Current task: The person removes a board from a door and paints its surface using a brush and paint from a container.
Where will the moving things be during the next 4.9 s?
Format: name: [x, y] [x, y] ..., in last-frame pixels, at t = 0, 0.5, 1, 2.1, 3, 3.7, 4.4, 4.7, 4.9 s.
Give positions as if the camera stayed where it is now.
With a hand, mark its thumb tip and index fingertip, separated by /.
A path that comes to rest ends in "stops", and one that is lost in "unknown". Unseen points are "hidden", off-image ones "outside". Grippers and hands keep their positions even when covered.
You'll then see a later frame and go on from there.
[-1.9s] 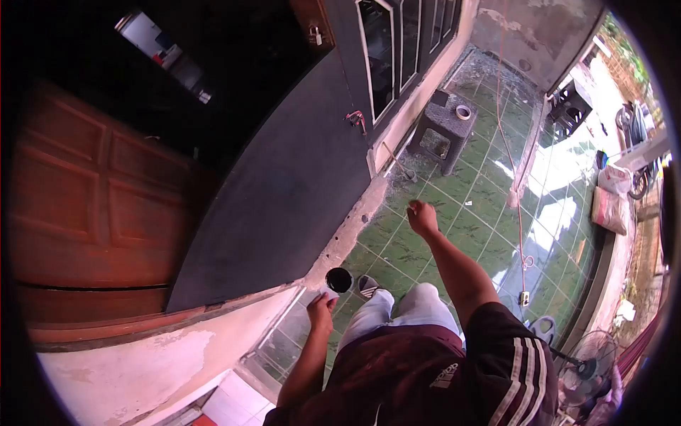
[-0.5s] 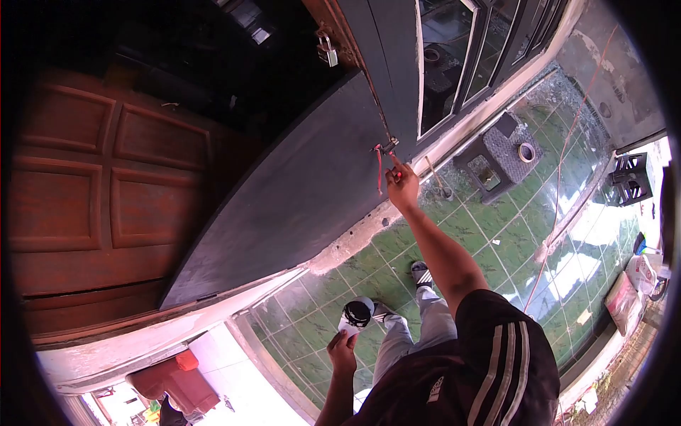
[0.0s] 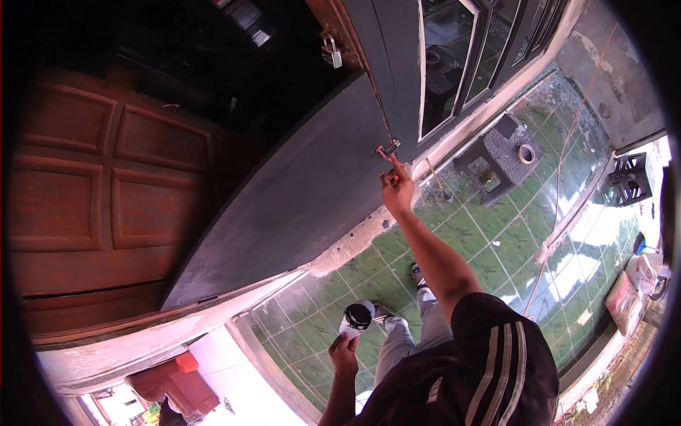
hinged plywood board, dark gray on one side: [295, 202] [295, 202] [295, 202] [295, 202] [295, 202] [323, 224] [307, 232] [306, 235] [305, 242]
small white container of dark paint: [356, 318] [357, 320] [360, 321] [359, 324] [356, 321] [359, 328] [338, 376] [336, 387] [353, 392]
paintbrush with yellow, red-tipped handle: [395, 179] [400, 177] [396, 177] [393, 187] [392, 186] [424, 228] [438, 193] [446, 201] [455, 187]
left hand: [346, 335]/[349, 332] [346, 335]/[351, 334] [348, 337]/[354, 335] [349, 339]/[353, 337] [349, 338]/[349, 337] [350, 343]/[353, 340] [328, 386]/[332, 382] [329, 399]/[332, 394] [346, 404]/[349, 398]
right hand: [383, 174]/[393, 155] [384, 171]/[391, 155] [382, 174]/[393, 155] [393, 156]/[393, 153] [394, 147]/[391, 150] [426, 194]/[423, 197] [435, 182]/[431, 159] [429, 177]/[426, 174] [440, 187]/[437, 176]

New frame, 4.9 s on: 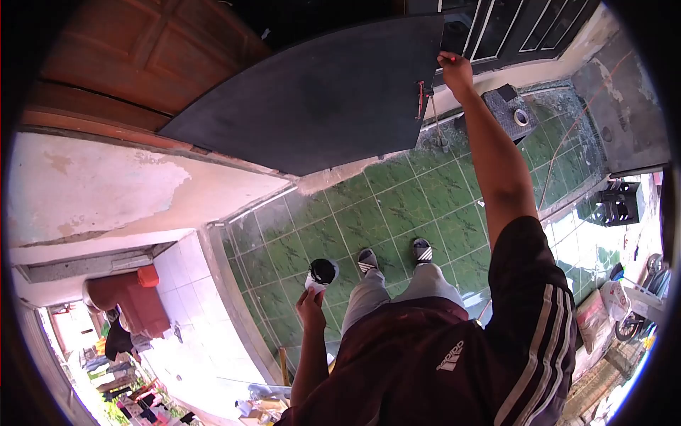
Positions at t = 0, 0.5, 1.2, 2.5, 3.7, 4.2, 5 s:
hinged plywood board, dark gray on one side: [319, 98] [350, 138] [317, 273] [219, 235] stops
small white container of dark paint: [320, 275] [362, 279] [351, 322] [330, 348] [272, 297] [251, 281] [200, 297]
paintbrush with yellow, red-tipped handle: [451, 62] [475, 132] [441, 306] [370, 328] [285, 302] [256, 285] [181, 322]
left hand: [310, 288]/[314, 284] [351, 295]/[354, 292] [341, 329]/[343, 326] [322, 357]/[326, 352] [274, 311]/[278, 306] [245, 293]/[249, 289] [193, 298]/[197, 299]
right hand: [440, 57]/[439, 53] [458, 123]/[459, 117] [431, 294]/[435, 284] [354, 337]/[349, 331] [278, 319]/[270, 318] [258, 295]/[242, 287] [184, 325]/[181, 323]

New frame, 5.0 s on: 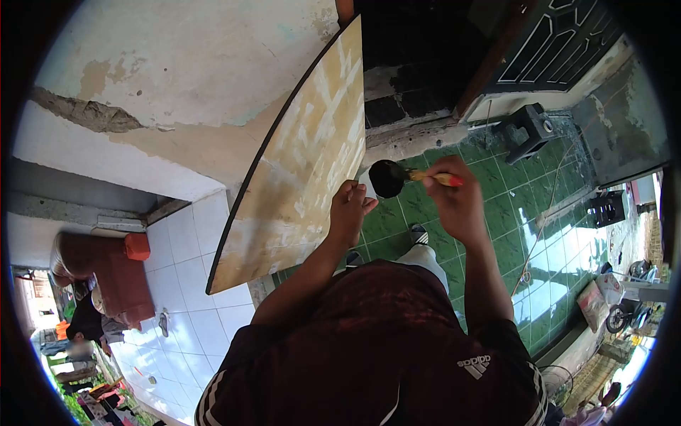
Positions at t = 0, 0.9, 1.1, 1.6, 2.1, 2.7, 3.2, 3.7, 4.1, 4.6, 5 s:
small white container of dark paint: [383, 180] [367, 193] [359, 198] [359, 186] [356, 174] [329, 189] [343, 182] [368, 166] [367, 169] [359, 175] [362, 170]
paintbrush with yellow, red-tipped handle: [424, 176] [378, 195] [371, 196] [386, 176] [403, 138] [390, 68] [380, 78] [371, 63] [382, 33] [377, 60] [377, 68]
left hand: [362, 185]/[366, 189] [352, 200]/[357, 202] [341, 202]/[347, 201] [341, 196]/[344, 195] [336, 185]/[339, 184] [309, 202]/[311, 202] [342, 199]/[335, 199] [368, 180]/[361, 181] [363, 180]/[358, 184] [356, 188]/[352, 190] [361, 184]/[355, 183]
right hand: [429, 179]/[431, 172] [377, 199]/[377, 193] [371, 198]/[371, 191] [389, 176]/[392, 171] [421, 140]/[418, 140] [404, 71]/[401, 71] [387, 75]/[384, 76] [382, 65]/[380, 65] [391, 35]/[389, 35] [381, 57]/[379, 57] [383, 66]/[381, 65]

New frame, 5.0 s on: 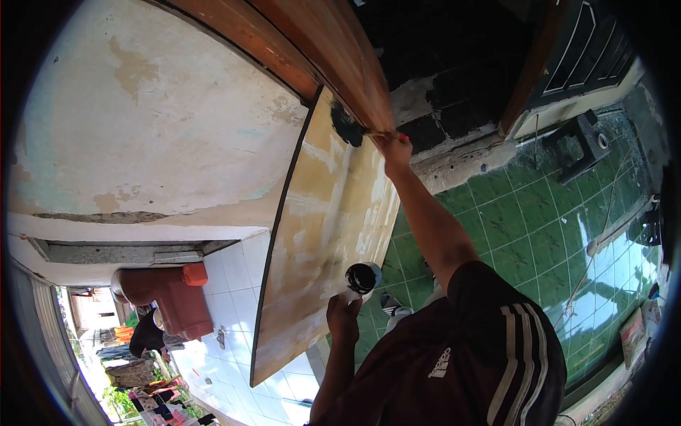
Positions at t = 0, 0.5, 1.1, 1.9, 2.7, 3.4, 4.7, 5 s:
paintbrush with yellow, red-tipped handle: [381, 134] [372, 109] [364, 95] [379, 129] [372, 111] [356, 110] [362, 96] [368, 99]
right hand: [388, 130]/[387, 127] [382, 106]/[381, 104] [381, 94]/[378, 95] [387, 127]/[386, 128] [376, 107]/[373, 109] [370, 107]/[366, 107] [376, 98]/[372, 100] [380, 103]/[378, 103]

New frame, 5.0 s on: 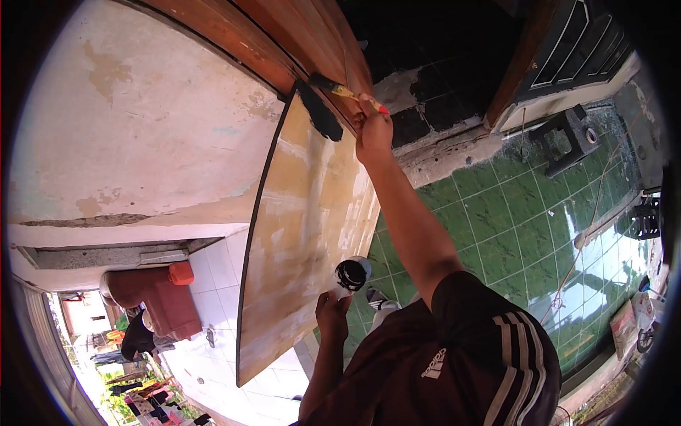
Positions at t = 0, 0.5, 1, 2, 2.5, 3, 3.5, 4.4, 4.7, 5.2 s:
small white container of dark paint: [350, 277] [352, 278] [358, 276] [379, 241] [392, 229] [397, 235] stops
paintbrush with yellow, red-tipped handle: [347, 93] [348, 120] [351, 100] [364, 139] [381, 161] [370, 151] [349, 143] [348, 142] [356, 144] [358, 130]
left hand: [330, 293]/[337, 291] [333, 293]/[339, 291] [340, 292]/[345, 289] [369, 250]/[372, 250] [383, 235]/[386, 236] [390, 241]/[393, 240] stops
right hand: [359, 96]/[357, 97] [354, 115]/[353, 117] [366, 105]/[362, 105] [370, 135]/[369, 137] [384, 157]/[385, 159] [376, 150]/[375, 148] [354, 143]/[352, 140] [357, 140]/[356, 136] [358, 141]/[359, 140] [361, 126]/[360, 126]

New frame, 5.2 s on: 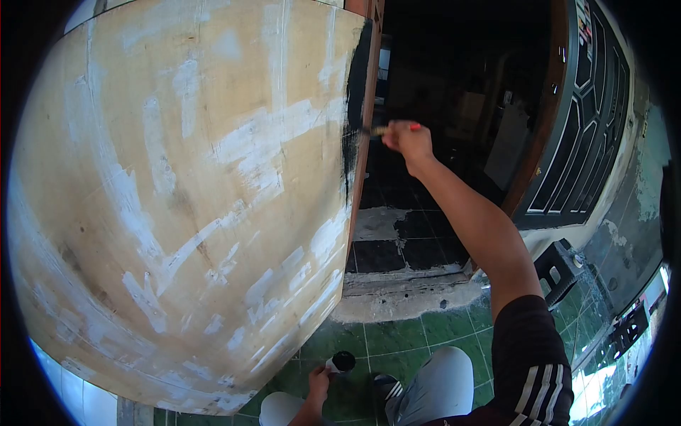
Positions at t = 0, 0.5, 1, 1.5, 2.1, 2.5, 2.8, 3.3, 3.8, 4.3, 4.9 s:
paintbrush with yellow, red-tipped handle: [385, 130] [394, 27] [404, 12] [372, 202] [357, 239] [369, 134] [358, 196] [361, 221] [354, 231] [369, 193] [368, 289]
right hand: [393, 123]/[390, 125] [407, 25]/[404, 25] [415, 15]/[411, 14] [375, 191]/[376, 197] [366, 237]/[366, 237] [375, 135]/[372, 137] [371, 202]/[366, 200] [362, 216]/[362, 222] [366, 237]/[361, 235] [375, 186]/[371, 191] [376, 284]/[374, 286]

